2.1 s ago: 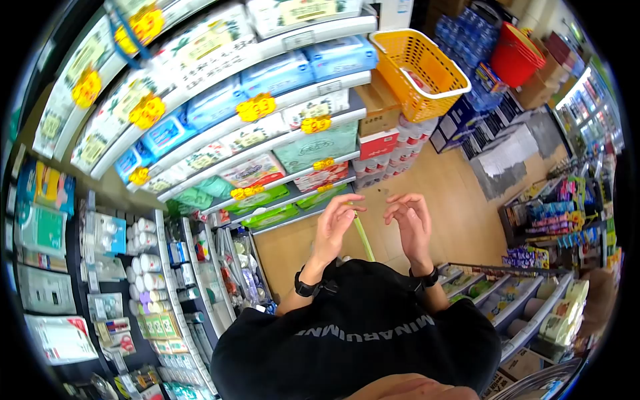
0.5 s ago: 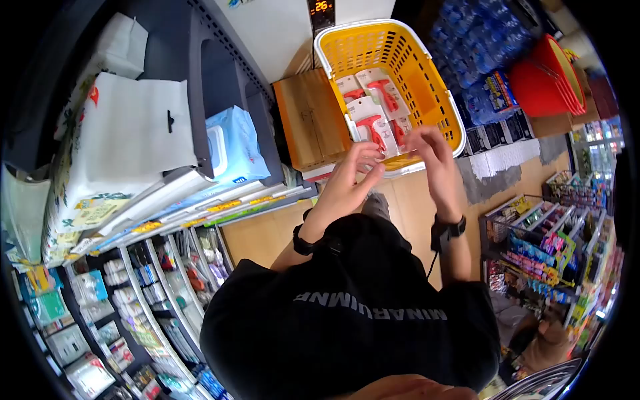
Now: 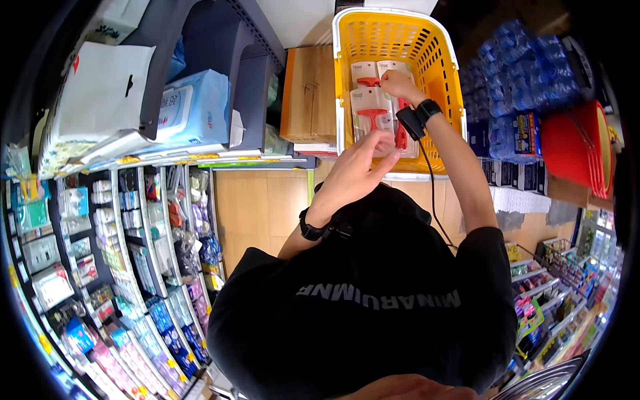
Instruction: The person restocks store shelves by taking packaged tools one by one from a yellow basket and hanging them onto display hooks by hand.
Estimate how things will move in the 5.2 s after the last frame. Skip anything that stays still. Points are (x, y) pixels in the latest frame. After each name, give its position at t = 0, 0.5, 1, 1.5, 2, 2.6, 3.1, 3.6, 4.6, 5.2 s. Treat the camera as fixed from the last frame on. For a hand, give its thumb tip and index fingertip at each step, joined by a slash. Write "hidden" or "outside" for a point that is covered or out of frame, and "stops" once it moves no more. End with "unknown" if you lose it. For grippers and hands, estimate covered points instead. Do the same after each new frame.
red squeegee on white card: (373, 118) (374, 119) (386, 118) (415, 149) (296, 236) (213, 329) (203, 347) (166, 336) (143, 327) (125, 326)
left hand: (397, 155)/(392, 139) (401, 158)/(394, 144) (394, 150)/(383, 136) (371, 153)/(365, 143) (289, 234)/(288, 223) (228, 334)/(226, 326) (218, 354)/(217, 350) (178, 349)/(176, 346) (152, 339)/(149, 340) (131, 340)/(128, 340)
right hand: (380, 82)/(381, 82) (381, 92)/(380, 88) (391, 82)/(387, 78) (419, 67)/(407, 63) (349, 203)/(336, 192) (235, 305)/(232, 302) (220, 333)/(216, 329) (172, 324)/(169, 321) (142, 319)/(140, 317) (124, 325)/(122, 322)

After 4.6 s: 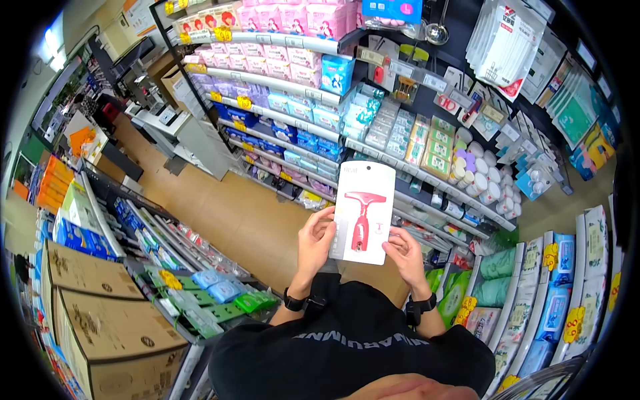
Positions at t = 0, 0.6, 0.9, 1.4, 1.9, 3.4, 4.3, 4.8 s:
red squeegee on white card: (363, 212) (364, 125) (369, 113) (372, 108) (374, 107) (381, 70) stops
left hand: (335, 224)/(333, 208) (336, 121)/(335, 108) (338, 105)/(338, 94) (340, 97)/(340, 88) (341, 95)/(342, 86) (348, 107)/(355, 108) (451, 283)/(455, 285) (425, 384)/(429, 385)
right hand: (384, 245)/(385, 230) (374, 141)/(377, 131) (375, 129)/(379, 119) (377, 120)/(382, 113) (378, 119)/(384, 112) (390, 117)/(401, 111) (449, 338)/(463, 336) outside

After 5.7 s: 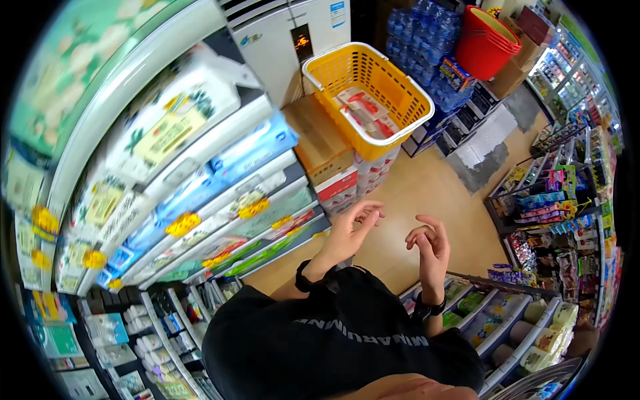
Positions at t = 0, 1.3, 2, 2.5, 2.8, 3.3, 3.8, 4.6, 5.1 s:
red squeegee on white card: (367, 106) (367, 106) (367, 106) (362, 101) (363, 88) (377, 76) (372, 117) (371, 339) (370, 398)
left hand: (377, 215)/(381, 205) (387, 81)/(381, 82) (356, 106)/(350, 109) (355, 109)/(350, 113) (358, 92)/(353, 95) (374, 95)/(371, 99) (381, 143)/(377, 142) (392, 354)/(383, 353) (396, 396)/(387, 397)
right hand: (419, 234)/(419, 217) (421, 97)/(414, 87) (427, 84)/(419, 76) (430, 82)/(421, 75) (425, 77)/(417, 72) (417, 71)/(409, 67) (404, 113)/(393, 109) (395, 293)/(378, 298) (380, 359)/(364, 366)

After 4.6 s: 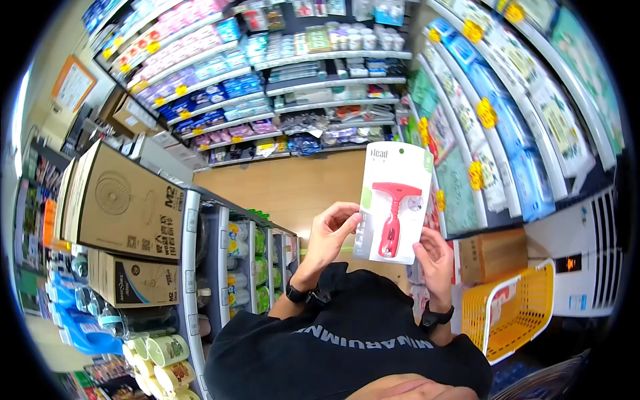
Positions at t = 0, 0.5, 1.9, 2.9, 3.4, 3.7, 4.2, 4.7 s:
red squeegee on white card: (394, 203) (307, 172) (284, 59) (243, 26) stops
left hand: (358, 216)/(360, 210) (290, 200)/(290, 192) (274, 80)/(273, 78) (237, 40)/(235, 37) stops
right hand: (415, 245)/(416, 229) (352, 205)/(350, 189) (312, 77)/(310, 70) (261, 38)/(263, 35) stops

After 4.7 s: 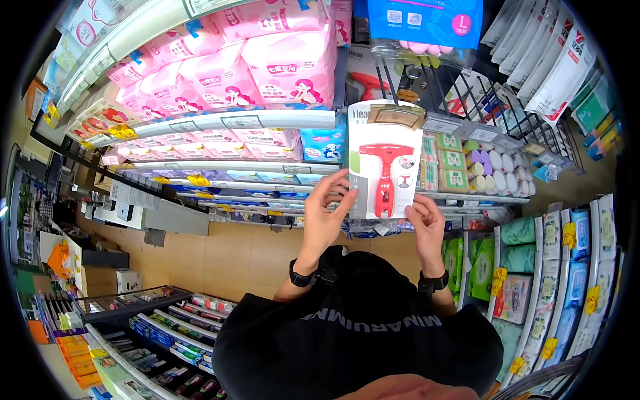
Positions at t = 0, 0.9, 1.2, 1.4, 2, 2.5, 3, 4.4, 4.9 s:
red squeegee on white card: (385, 160) (379, 106) (377, 97) (373, 93) stops
left hand: (355, 195)/(349, 172) (357, 202)/(352, 173) (357, 209)/(352, 179) (366, 210)/(361, 183) (462, 261)/(469, 244) (494, 360)/(504, 351) (487, 394)/(495, 389) outside outside
right hand: (409, 208)/(408, 195) (402, 149)/(401, 141) (396, 136)/(393, 130) (399, 141)/(399, 132) (488, 284)/(485, 262) (490, 379)/(500, 364) outside outside outside

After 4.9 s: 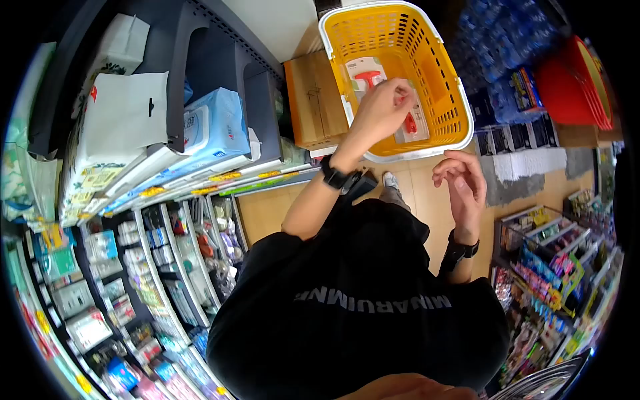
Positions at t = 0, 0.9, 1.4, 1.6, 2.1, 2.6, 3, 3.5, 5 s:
red squeegee on white card: (408, 117) (406, 110) (411, 101) (412, 88) (428, 78) (397, 125) (339, 190) (259, 316) (186, 343)
left hand: (417, 97)/(410, 92) (417, 121)/(400, 120) (421, 113)/(411, 117) (419, 103)/(410, 110) (441, 99)/(421, 105) (422, 148)/(400, 165) (315, 237)/(305, 229) (271, 333)/(264, 327) (199, 354)/(198, 354)
right hand: (460, 178)/(448, 152) (511, 142)/(496, 124) (510, 129)/(495, 114) (498, 124)/(484, 110) (471, 105)/(467, 83) (436, 130)/(426, 121) (391, 178)/(377, 168) (293, 293)/(281, 288) (187, 327)/(182, 323)

